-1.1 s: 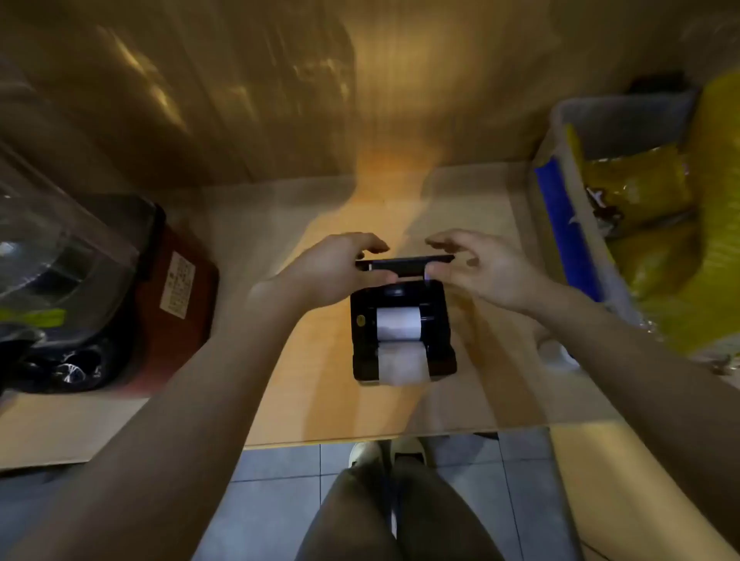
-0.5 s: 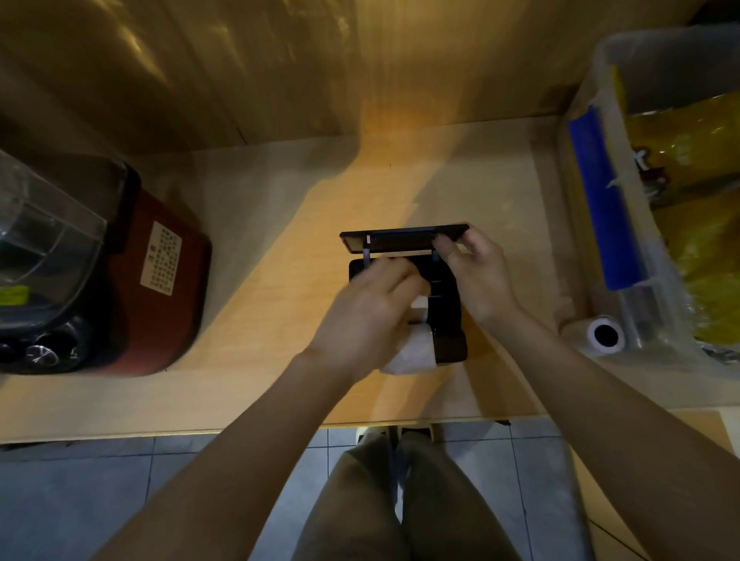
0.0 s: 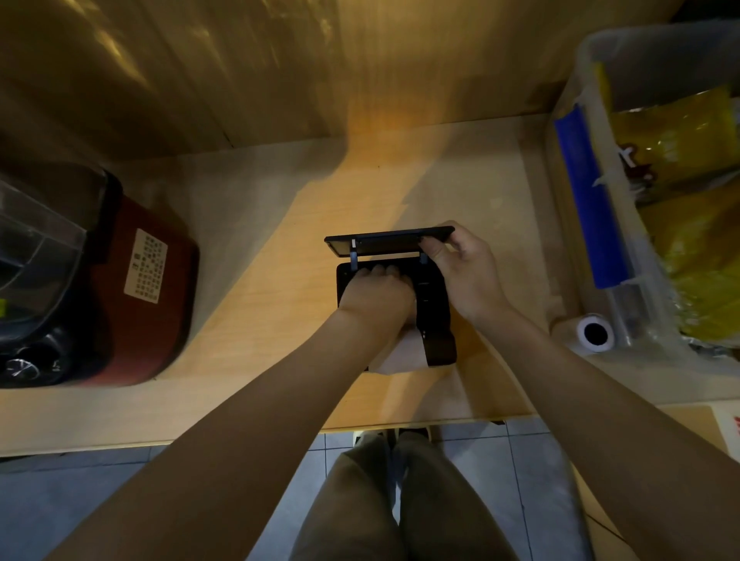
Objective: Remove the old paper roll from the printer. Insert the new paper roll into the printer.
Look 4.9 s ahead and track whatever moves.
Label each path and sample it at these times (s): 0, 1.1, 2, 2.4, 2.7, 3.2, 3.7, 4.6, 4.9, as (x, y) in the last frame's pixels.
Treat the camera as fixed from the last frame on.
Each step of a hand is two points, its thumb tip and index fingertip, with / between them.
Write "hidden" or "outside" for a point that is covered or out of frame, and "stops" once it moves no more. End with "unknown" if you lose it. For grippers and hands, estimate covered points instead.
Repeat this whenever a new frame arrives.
white paper roll: hidden (349, 123) (387, 209) stops
white paper roll: (584, 334) (584, 334) (584, 334) (584, 334) (584, 334) (599, 334) (539, 321) (386, 309) (377, 317)
black printer cover: (388, 242) (388, 232) (387, 225) (385, 227) (386, 234) (390, 240) (388, 242) stops
left hand: (401, 297)/(400, 272) (365, 169)/(356, 115) (397, 234)/(385, 201) (334, 242)/(354, 206) (360, 262)/(371, 244) (351, 246)/(361, 252) stops
right hand: (420, 235)/(414, 243) (422, 240)/(420, 250) (422, 239)/(415, 239) (419, 236)/(415, 240) (423, 236)/(419, 246) (552, 333)/(544, 310) (546, 320)/(538, 297) (380, 316)/(376, 285) (370, 321)/(369, 300)

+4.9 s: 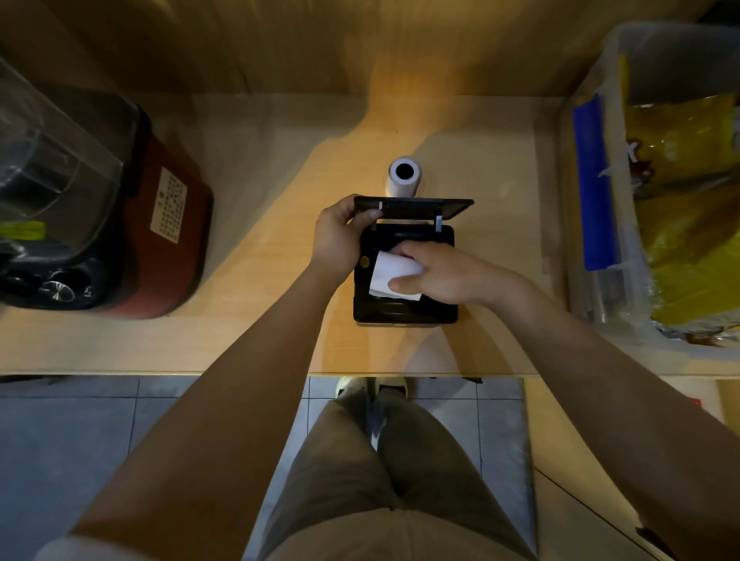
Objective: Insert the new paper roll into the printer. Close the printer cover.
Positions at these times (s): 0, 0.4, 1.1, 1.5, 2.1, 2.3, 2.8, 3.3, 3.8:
white paper roll: (397, 275) (394, 270) (395, 264) (394, 268) (389, 264) (387, 264) (394, 268) (392, 293) (392, 293)
black printer cover: (412, 208) (412, 208) (411, 208) (411, 208) (410, 207) (410, 208) (409, 209) (411, 210) (405, 248)
left hand: (375, 209)/(384, 211) (375, 210)/(383, 211) (375, 209)/(382, 212) (375, 209)/(383, 208) (375, 209)/(382, 207) (374, 210)/(382, 207) (382, 228)/(368, 203) (397, 306)/(369, 239) (397, 305)/(371, 244)
right hand: (384, 279)/(382, 261) (381, 281)/(388, 261) (394, 265)/(393, 252) (393, 265)/(391, 250) (390, 275)/(393, 268) (393, 268)/(397, 269) (416, 318)/(412, 320) (427, 264)/(421, 242) (429, 285)/(416, 260)

